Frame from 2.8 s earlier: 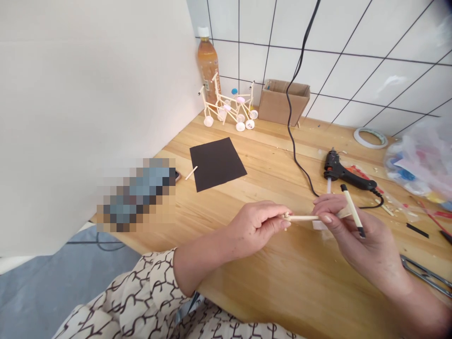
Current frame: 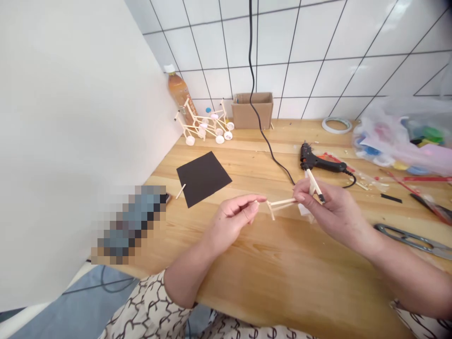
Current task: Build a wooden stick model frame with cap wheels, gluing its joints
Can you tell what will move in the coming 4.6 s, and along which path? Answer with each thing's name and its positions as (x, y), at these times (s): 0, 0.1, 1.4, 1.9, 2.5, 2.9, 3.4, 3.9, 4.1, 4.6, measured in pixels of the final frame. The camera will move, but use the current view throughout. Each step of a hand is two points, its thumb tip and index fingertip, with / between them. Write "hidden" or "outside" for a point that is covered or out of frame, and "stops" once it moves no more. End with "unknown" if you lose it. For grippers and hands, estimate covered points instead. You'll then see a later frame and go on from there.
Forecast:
wooden stick model frame: (292, 201) (292, 202) (290, 207) stops
left hand: (259, 204)/(267, 200) (257, 201)/(267, 204) (263, 218)/(278, 210) (263, 220)/(279, 208) (271, 221)/(276, 223) (273, 225)/(277, 218) (272, 223)/(274, 231) (272, 224)/(273, 230) (272, 224)/(275, 226) (273, 224)/(276, 215)
right hand: (297, 194)/(300, 203) (297, 194)/(300, 203) (294, 201)/(296, 210) (294, 205)/(297, 212) stops

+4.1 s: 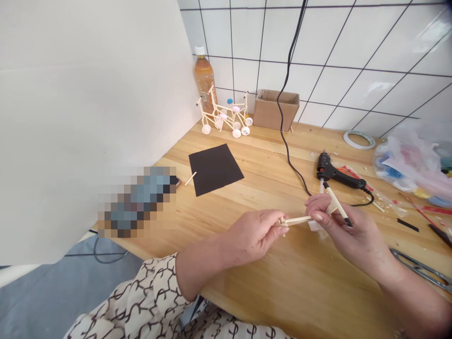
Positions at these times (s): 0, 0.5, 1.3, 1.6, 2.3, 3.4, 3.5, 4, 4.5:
left hand: (286, 229)/(287, 231) (288, 230)/(290, 221) (287, 229)/(285, 229) (289, 230)/(286, 229) (289, 230)/(288, 225) (285, 226)/(289, 223) (286, 226)/(289, 223) (287, 226)/(290, 227) (287, 224)/(291, 227)

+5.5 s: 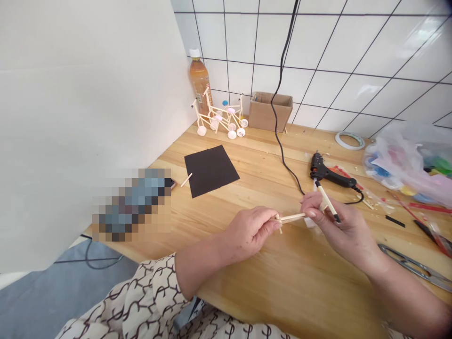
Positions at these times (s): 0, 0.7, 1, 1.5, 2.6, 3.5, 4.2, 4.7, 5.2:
right hand: (308, 211)/(309, 219) (306, 209)/(308, 217) (306, 210)/(309, 218) (307, 208)/(310, 218) (308, 207)/(309, 216) (306, 206)/(307, 213) (306, 205)/(304, 211) (308, 203)/(302, 209) (313, 206)/(301, 195)

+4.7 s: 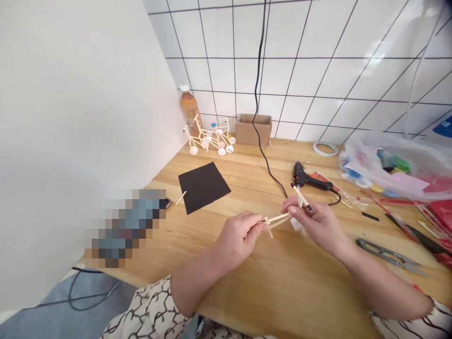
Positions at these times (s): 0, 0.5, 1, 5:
wooden stick model frame: (287, 216) (291, 214) (291, 210) (280, 207)
left hand: (266, 224)/(266, 233) (269, 223)/(269, 231) (265, 220)/(267, 228) (265, 218)/(266, 219)
right hand: (288, 207)/(286, 213) (292, 209)/(284, 201) (330, 207)/(321, 193) unknown

